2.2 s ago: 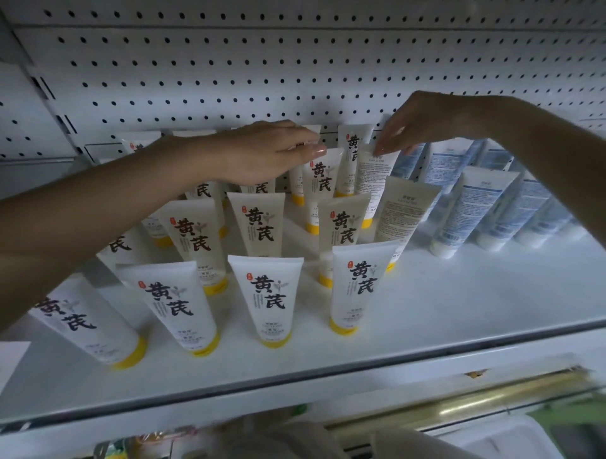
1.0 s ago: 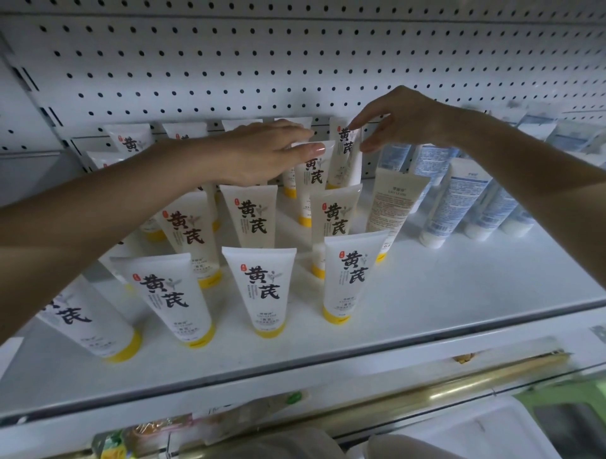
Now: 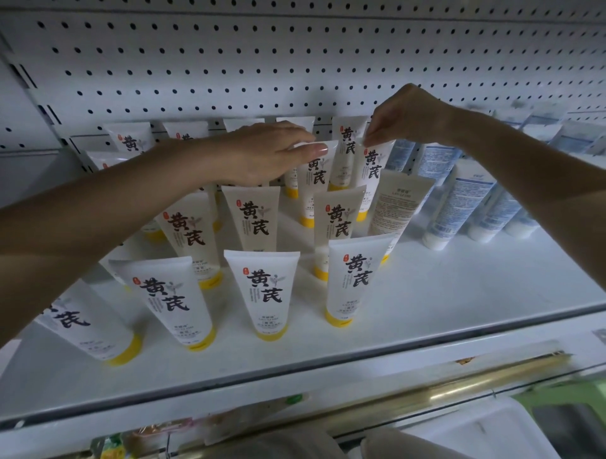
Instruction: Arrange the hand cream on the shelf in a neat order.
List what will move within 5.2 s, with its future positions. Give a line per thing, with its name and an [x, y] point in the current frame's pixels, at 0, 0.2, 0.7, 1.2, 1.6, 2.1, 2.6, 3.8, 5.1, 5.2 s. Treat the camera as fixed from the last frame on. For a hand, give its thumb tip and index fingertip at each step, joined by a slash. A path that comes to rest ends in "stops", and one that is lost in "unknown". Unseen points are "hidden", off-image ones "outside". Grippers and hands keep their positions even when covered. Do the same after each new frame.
white and blue tube: [495, 208] [495, 208] [495, 208] [495, 208] [495, 208] [495, 208] [495, 208] [495, 208] [500, 190] [499, 189]
left hand: [324, 147]/[321, 144] [325, 144]/[322, 144] [363, 154]/[359, 160] [351, 204]/[329, 211] [351, 195]/[304, 199] [357, 179]/[308, 187] [402, 141]/[370, 170] [524, 289]/[484, 255] [461, 222]/[439, 217] [458, 222]/[441, 218]
right hand: [366, 146]/[361, 137] [366, 148]/[361, 138] [402, 160]/[398, 159] [405, 194]/[394, 189] [408, 208]/[386, 183] [401, 199]/[390, 180] [403, 185]/[417, 184] [543, 305]/[528, 275] [475, 224]/[491, 212] [478, 219]/[491, 212]

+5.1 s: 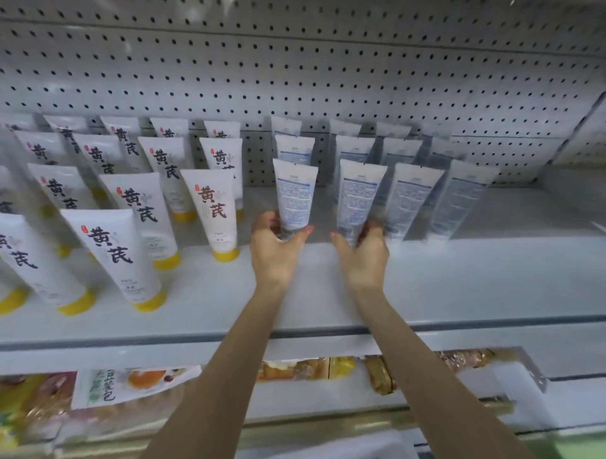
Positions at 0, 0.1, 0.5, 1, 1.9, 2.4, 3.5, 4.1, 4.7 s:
white and blue tube: [357, 199] [356, 198] [353, 200] [353, 199] [343, 197] [343, 195] [347, 201] [350, 202] [346, 206]
left hand: [312, 227]/[288, 220] [311, 227]/[289, 220] [305, 230]/[291, 215] [309, 227]/[291, 216] [305, 231]/[288, 209] [306, 231]/[291, 215] [307, 231]/[291, 219] [323, 244]/[308, 237] [362, 238]/[330, 223]
right hand: [333, 231]/[356, 221] [335, 226]/[355, 221] [338, 225]/[350, 225] [327, 218]/[357, 213] [332, 221]/[343, 208] [330, 224]/[343, 212] [331, 232]/[343, 212] [447, 172]/[457, 165] [424, 189]/[407, 174]

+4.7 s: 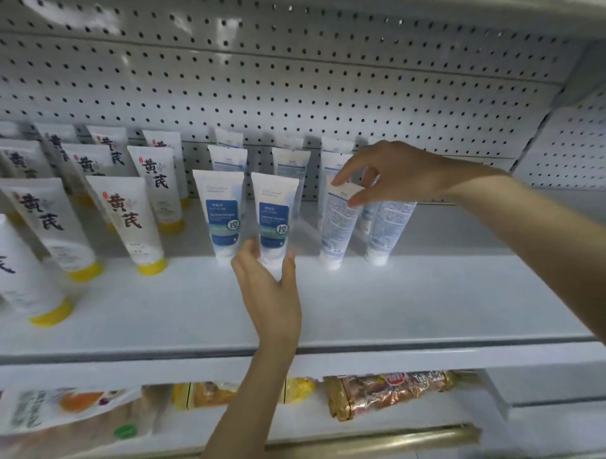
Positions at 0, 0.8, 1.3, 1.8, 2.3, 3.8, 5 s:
left hand: [289, 252]/[257, 236] [286, 245]/[260, 232] [284, 244]/[260, 233] [325, 238]/[308, 223] [348, 189]/[337, 187] [348, 145]/[341, 148] [346, 151]/[354, 144]
right hand: [345, 203]/[330, 187] [335, 191]/[347, 187] [331, 183]/[345, 183] [388, 161]/[391, 161] [404, 195]/[394, 185] [389, 157]/[387, 158] [381, 163]/[393, 164]

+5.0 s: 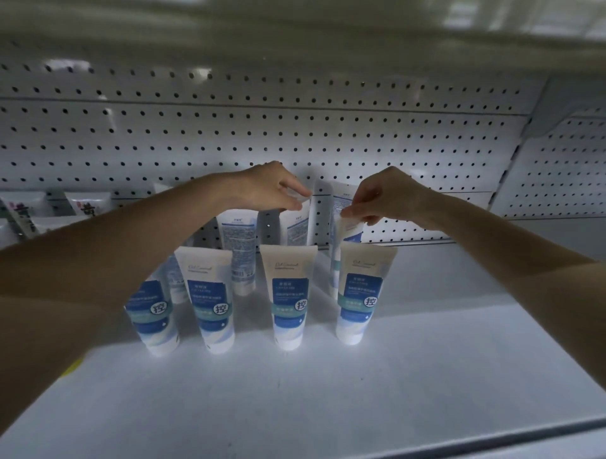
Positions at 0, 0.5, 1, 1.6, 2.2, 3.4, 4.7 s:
white and blue tube: [176, 277] [176, 277] [176, 277] [176, 277] [176, 277] [152, 235] [156, 232]
white and blue tube: [240, 244] [240, 244] [240, 244] [240, 244] [240, 244] [217, 231] [232, 233]
white and blue tube: [295, 227] [295, 227] [295, 226] [290, 228] [292, 231] [284, 254] [284, 254]
white and blue tube: [348, 232] [347, 236] [343, 248] stops
left hand: [301, 203]/[311, 193] [300, 202]/[307, 202] [250, 195]/[256, 194] [237, 212]/[238, 214] [225, 201]/[227, 204] [172, 211]/[167, 216] [153, 205]/[157, 209]
right hand: [341, 215]/[355, 215] [345, 215]/[364, 216] [333, 188]/[342, 190] [272, 205]/[292, 212] [287, 216]/[277, 208] [216, 219]/[216, 208] [221, 216]/[235, 214]

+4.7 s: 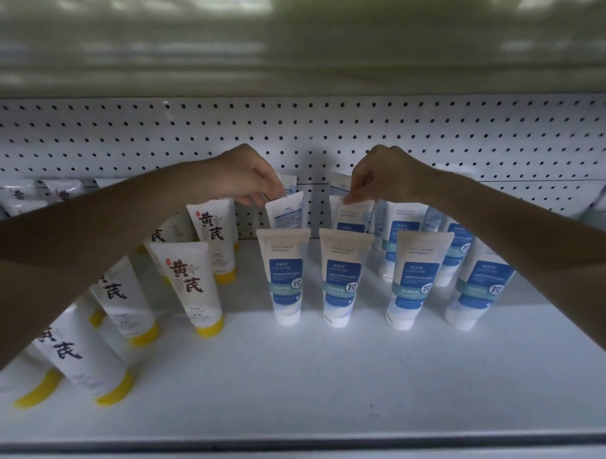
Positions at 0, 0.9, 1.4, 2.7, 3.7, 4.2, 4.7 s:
white and blue tube: [287, 184] [287, 184] [287, 184] [278, 186] [273, 188] [287, 201] [287, 201]
left hand: [284, 191]/[286, 194] [221, 188]/[208, 201] [211, 189]/[193, 204] [213, 180]/[218, 168] [228, 187]/[221, 176] [244, 166]/[248, 157] [283, 175]/[280, 168]
right hand: [342, 202]/[355, 200] [262, 193]/[294, 203] [277, 204]/[266, 195] [268, 176]/[273, 177] [269, 180]/[287, 181] unknown

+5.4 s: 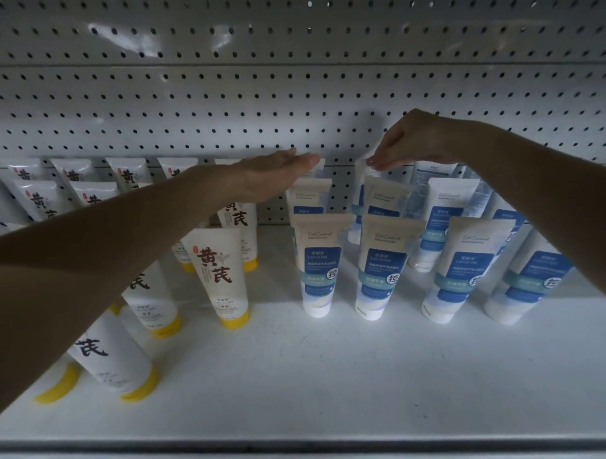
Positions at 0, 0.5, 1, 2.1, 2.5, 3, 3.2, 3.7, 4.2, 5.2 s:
white and blue tube: [478, 192] [478, 192] [478, 192] [478, 192] [478, 192] [478, 192] [493, 170] [493, 173] [493, 172] [504, 169]
left hand: [317, 154]/[307, 149] [341, 143]/[335, 136] [407, 148]/[392, 145] [395, 152]/[375, 155] [412, 145]/[381, 151] unknown
right hand: [369, 165]/[373, 162] [383, 141]/[387, 138] [425, 162]/[425, 156] [422, 164]/[430, 160] [425, 163]/[435, 161] [485, 148]/[487, 146] [486, 157]/[481, 151] [485, 161]/[490, 156] [501, 162]/[490, 157] [520, 146]/[524, 132]

